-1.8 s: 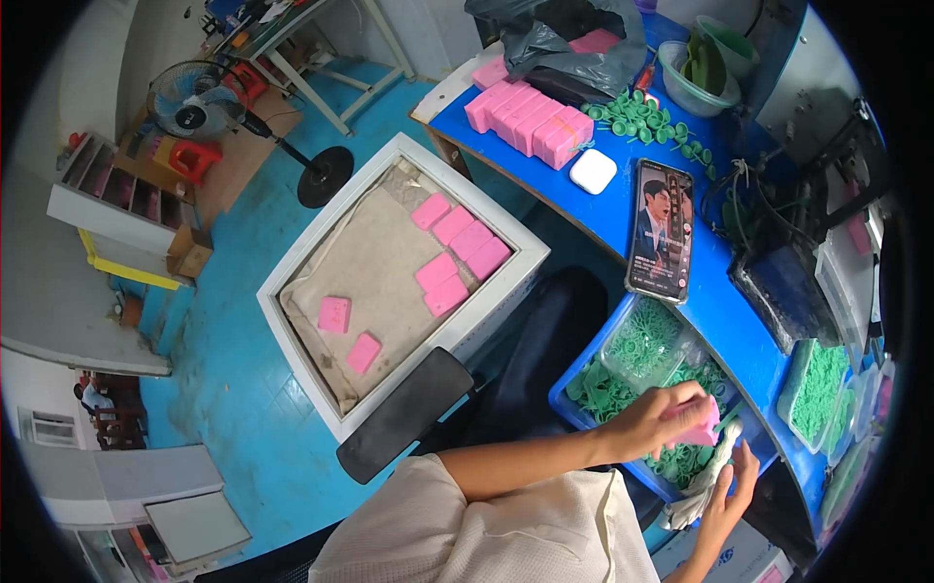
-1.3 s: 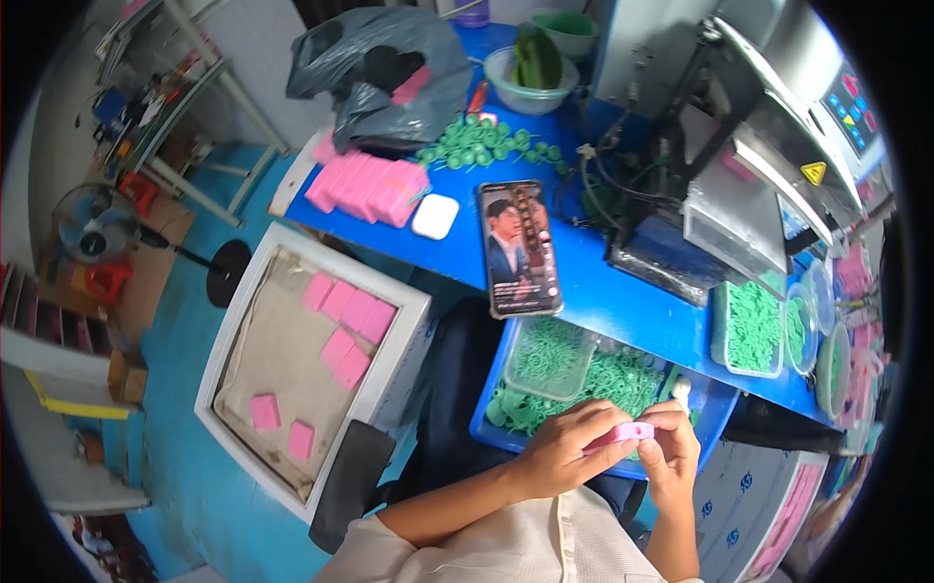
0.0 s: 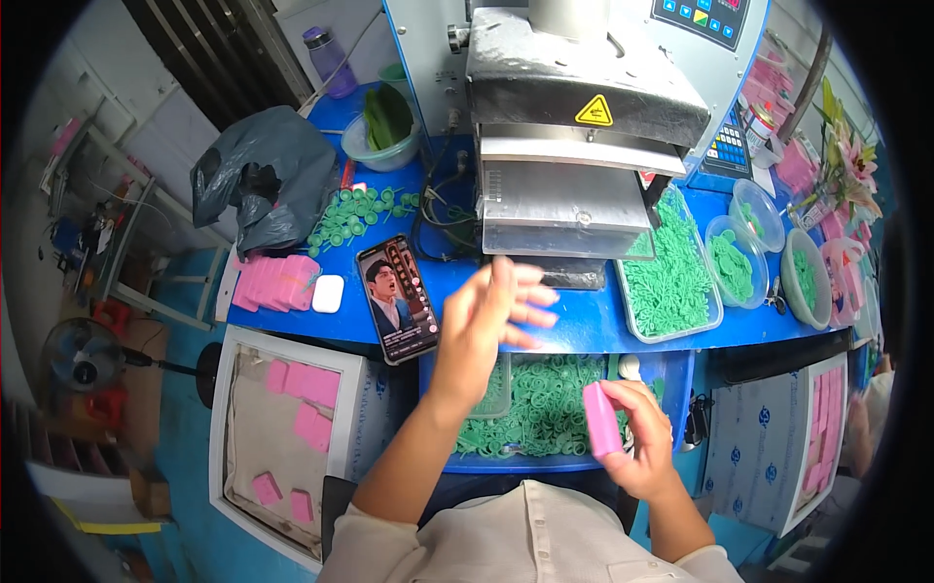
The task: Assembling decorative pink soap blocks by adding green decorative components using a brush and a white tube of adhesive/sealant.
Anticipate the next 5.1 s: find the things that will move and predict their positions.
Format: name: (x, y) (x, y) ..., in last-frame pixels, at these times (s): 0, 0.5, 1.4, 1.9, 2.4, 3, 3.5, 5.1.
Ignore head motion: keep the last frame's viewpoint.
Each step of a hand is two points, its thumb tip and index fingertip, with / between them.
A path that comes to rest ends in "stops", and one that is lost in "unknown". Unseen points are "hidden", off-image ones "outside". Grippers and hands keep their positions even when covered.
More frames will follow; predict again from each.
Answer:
pink rubber mold block: (601, 420) (747, 405) (543, 406) (570, 426) (548, 363) (565, 240) (572, 164) hidden
pink rubber mold block: hidden (585, 262) (535, 308) (535, 308) (535, 308) (538, 317) (539, 322) (289, 416)
clear plastic plate: (565, 213) (580, 340) (531, 450) (513, 475) (538, 419) (575, 314) (574, 217) (556, 232)
left hand: (500, 265)/(539, 281) (527, 456)/(543, 467) (495, 533)/(515, 522) (500, 535)/(522, 508) (480, 530)/(502, 525) (520, 435)/(553, 441) (571, 354)/(512, 308) (313, 493)/(290, 481)
right hand: (593, 452)/(605, 387) (801, 414)/(724, 369) (545, 464)/(563, 384) (550, 488)/(590, 438) (574, 500)/(605, 380) (618, 448)/(640, 370) (621, 283)/(626, 252) (638, 244)/(635, 222)

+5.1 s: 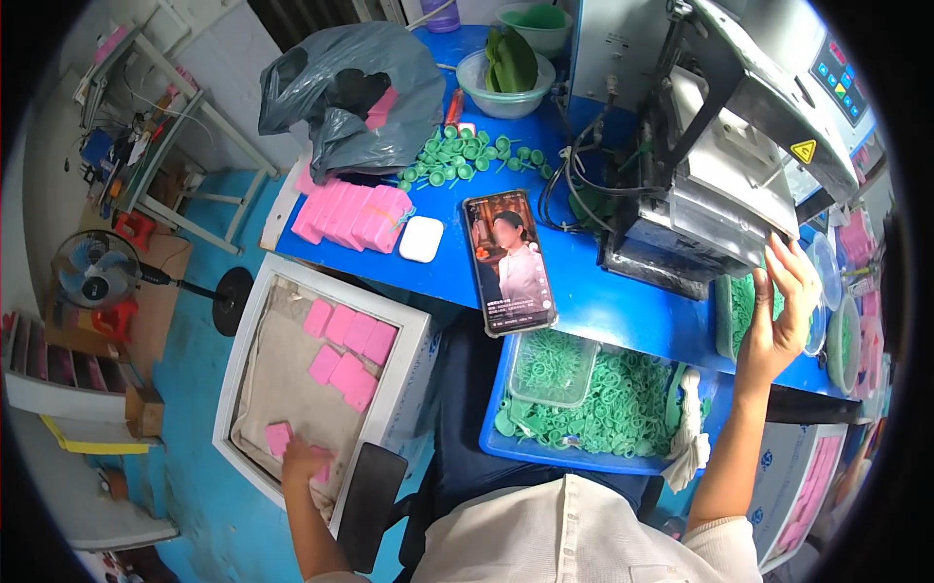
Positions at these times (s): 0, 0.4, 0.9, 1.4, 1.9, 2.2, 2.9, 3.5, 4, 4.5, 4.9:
pink rubber mold block: (320, 466) (315, 412) (630, 432) (620, 427) (627, 430) (628, 429) (630, 433) (601, 434) (601, 434) (599, 451) (571, 480)
round green molded piece: hidden hidden hidden hidden (639, 428) (649, 428) (668, 441) (615, 431) (615, 423) (655, 409) (635, 409)
left hand: (330, 449)/(306, 431) (339, 420)/(311, 400) (635, 461)/(646, 413) (637, 447)/(619, 433) (630, 445)/(622, 432) (615, 438)/(605, 431) (576, 418)/(602, 408) (633, 488)/(599, 394) (611, 462)/(597, 419) (606, 472)/(595, 436) (599, 435)/(590, 437)
right hand: (763, 272)/(768, 251) (744, 349)/(751, 335) (629, 458)/(648, 438) (661, 440)/(639, 447) (675, 419)/(635, 419) (685, 410)/(642, 417) (698, 440)/(687, 411) (650, 449)/(641, 421) (639, 458)/(650, 429) (665, 423)/(673, 422) (651, 422)/(652, 420)

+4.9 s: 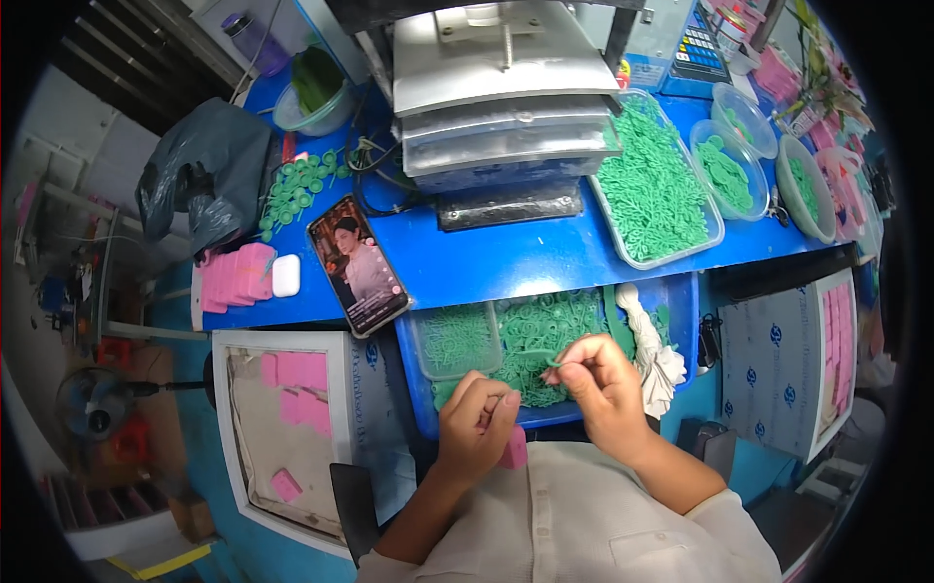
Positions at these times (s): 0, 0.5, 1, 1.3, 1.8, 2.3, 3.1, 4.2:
pink rubber mold block: (512, 446) (511, 456) (518, 458) (530, 462) (517, 458) (518, 465) (519, 470) (511, 441)
round green molded piece: (539, 359) (496, 388) (506, 388) (521, 401) (503, 395) (512, 394) (520, 390) hidden
left hand: (517, 395)/(510, 399) (513, 398)/(514, 390) (519, 402)/(519, 392) (533, 411)/(528, 401) (523, 407)/(521, 395) (527, 410)/(529, 392) (532, 414)/(525, 374) (489, 408)/(496, 383)
right hand: (563, 367)/(567, 364) (539, 398)/(539, 389) (544, 404)/(541, 399) (542, 411)/(551, 407) (559, 367)/(562, 371) (544, 414)/(543, 408) (553, 404)/(556, 404) (604, 342)/(609, 332)

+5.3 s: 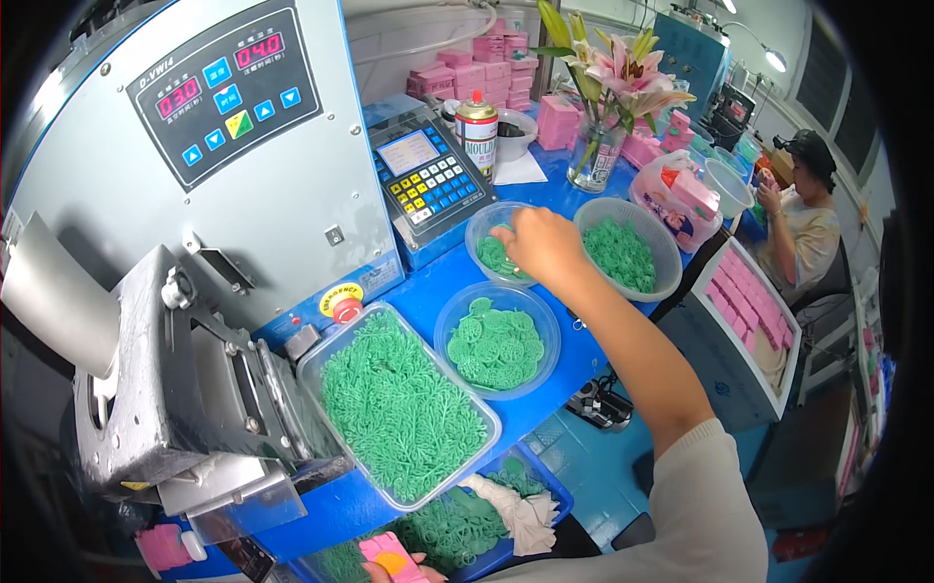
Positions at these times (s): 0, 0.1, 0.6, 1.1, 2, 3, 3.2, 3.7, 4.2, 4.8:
pink rubber mold block: (391, 560) (393, 558) (395, 567) outside outside outside outside outside outside outside
white cloth dauber: (514, 510) (514, 510) (514, 510) (514, 510) (509, 501) outside outside outside outside outside
left hand: (358, 563)/(415, 556) (361, 563)/(419, 556) (365, 568)/(420, 559) outside/(405, 572) outside/(355, 568) outside outside outside outside/(351, 563) outside/(337, 565)
right hand: (496, 240)/(516, 238) (498, 236)/(516, 233) (507, 236)/(514, 226) (513, 355)/(517, 353) (535, 521)/(538, 496) outside outside outside outside outside

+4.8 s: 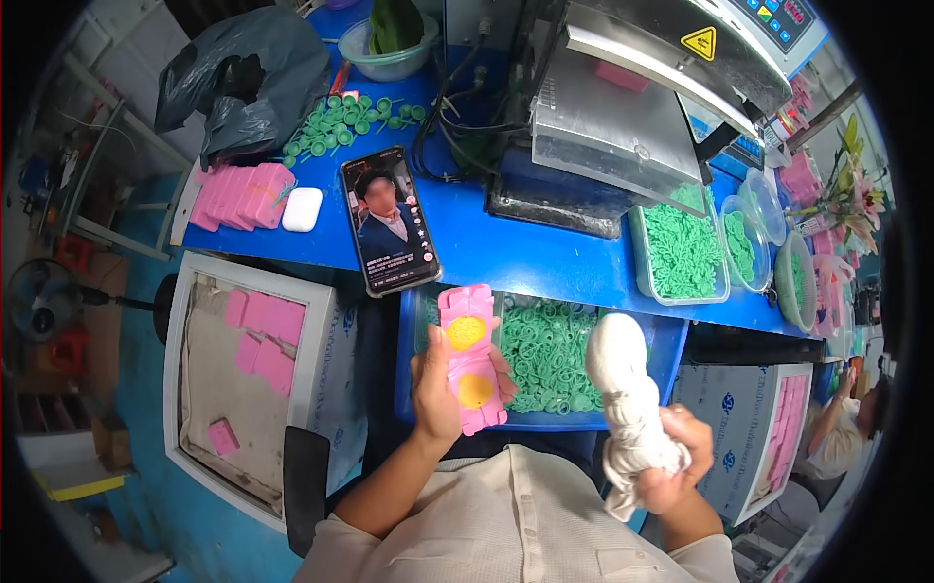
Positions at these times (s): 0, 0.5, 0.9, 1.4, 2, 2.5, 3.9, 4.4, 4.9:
pink rubber mold block: (622, 76) (622, 76) (622, 76) (622, 76) (622, 76) (622, 76) hidden hidden (594, 319)
pink rubber mold block: (471, 360) (466, 363) (497, 377) (536, 386) (532, 391) (541, 385) (544, 414) (673, 383) (661, 430)
clear plastic plate: (614, 134) (614, 134) (614, 134) (614, 134) (614, 134) (614, 134) (614, 134) (616, 139) (570, 369)
white cloth dauber: (630, 412) (646, 374) (639, 388) stops
left hand: (423, 327)/(491, 324) (420, 327)/(488, 323) (459, 349)/(511, 362) (531, 402)/(525, 377) (524, 408)/(520, 375) (525, 399)/(512, 379) (519, 375)/(545, 365) (556, 145)/(593, 168) (513, 462)/(538, 452)
right hand: (627, 470)/(647, 417) (648, 401)/(663, 376) (537, 448)/(542, 409) (545, 399)/(563, 370) (540, 403)/(549, 381) (546, 401)/(559, 375) (537, 457)/(546, 369) (671, 427)/(687, 335) (652, 480)/(652, 378)

